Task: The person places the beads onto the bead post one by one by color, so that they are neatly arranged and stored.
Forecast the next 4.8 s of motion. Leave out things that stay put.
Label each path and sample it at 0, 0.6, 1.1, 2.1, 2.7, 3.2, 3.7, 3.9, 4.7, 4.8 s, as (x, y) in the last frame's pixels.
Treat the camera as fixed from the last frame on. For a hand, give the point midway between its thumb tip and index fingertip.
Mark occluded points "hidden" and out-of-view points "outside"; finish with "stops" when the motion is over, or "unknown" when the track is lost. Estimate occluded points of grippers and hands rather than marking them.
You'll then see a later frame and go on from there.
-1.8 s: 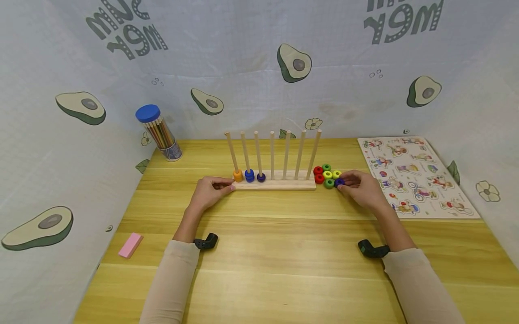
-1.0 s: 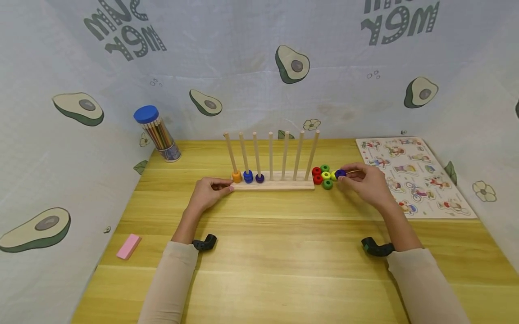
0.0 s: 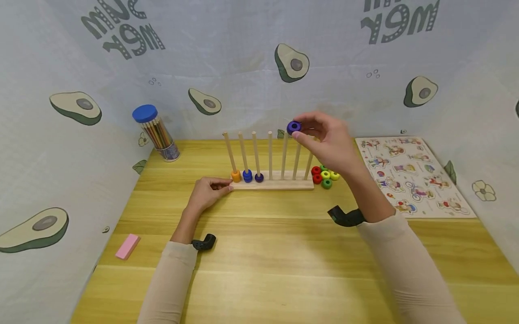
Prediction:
purple bead: (294, 128) (254, 129) (255, 134) (259, 173) stops
green bead: (327, 184) (327, 184) (327, 184) (327, 184) (327, 184) (327, 184) (326, 184) (327, 183) (334, 177) (337, 173)
right hand: (304, 129) (261, 128) (262, 133) (325, 126) (345, 165) (342, 178) (338, 183) (337, 184) (344, 177) (346, 173)

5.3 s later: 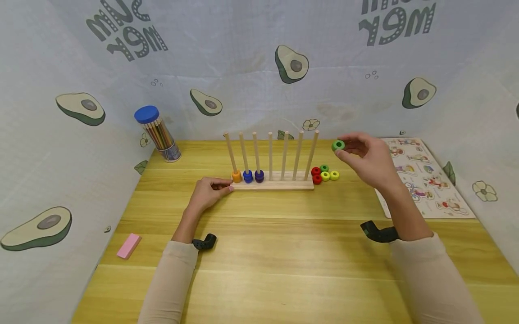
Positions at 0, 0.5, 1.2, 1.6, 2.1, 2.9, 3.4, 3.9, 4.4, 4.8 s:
green bead: (338, 145) (313, 127) (278, 127) (270, 131) (272, 177) stops
right hand: (348, 145) (323, 126) (287, 126) (279, 130) (293, 128) (340, 140) (338, 155) (335, 161) (335, 165) (333, 165)

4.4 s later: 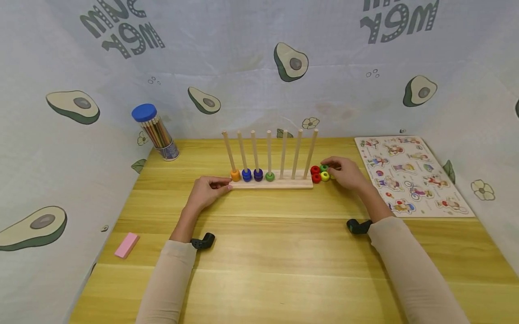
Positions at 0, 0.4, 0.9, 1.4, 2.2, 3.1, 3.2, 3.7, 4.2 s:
green bead: (324, 167) (322, 168) (330, 159) (337, 134) (284, 125) (270, 172) stops
right hand: (335, 166) (333, 166) (340, 158) (349, 132) (295, 124) (280, 131) (282, 130) (326, 131) (343, 161)

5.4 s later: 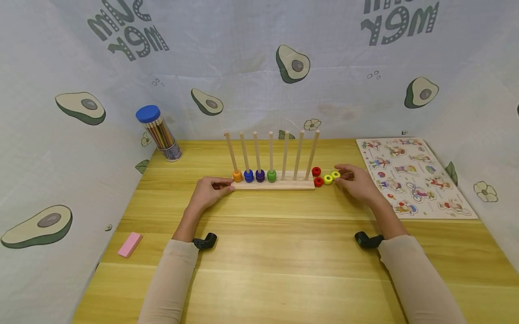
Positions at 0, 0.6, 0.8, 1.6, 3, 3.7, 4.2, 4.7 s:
yellow bead: (336, 175) (339, 173) (344, 165) (322, 126) (284, 178) stops
right hand: (346, 173) (349, 173) (352, 164) (331, 129) (297, 131) (341, 131) (345, 161) (341, 173)

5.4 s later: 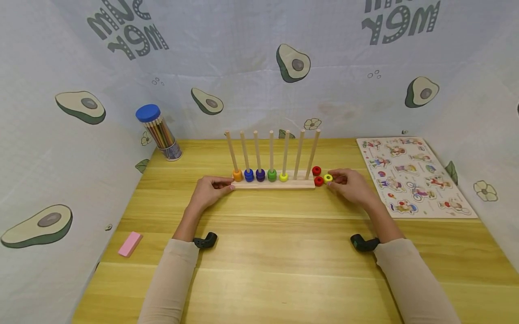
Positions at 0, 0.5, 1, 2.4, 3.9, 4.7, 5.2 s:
yellow bead: (328, 178) (329, 179) (337, 162) (300, 126) (284, 173) stops
right hand: (339, 179) (340, 180) (348, 163) (311, 126) (331, 128) (335, 173) (331, 178)

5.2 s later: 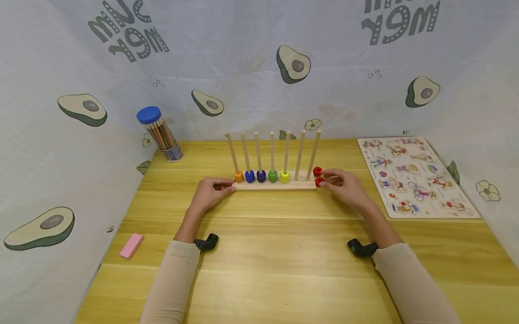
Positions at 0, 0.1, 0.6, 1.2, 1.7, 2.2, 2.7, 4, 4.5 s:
red bead: (319, 182) (319, 181) (320, 182) (332, 167) (339, 136) (312, 127) (305, 129) (296, 177) (296, 177)
right hand: (332, 179) (332, 180) (329, 183) (343, 167) (350, 136) (322, 126) (315, 128) (341, 148) (334, 164)

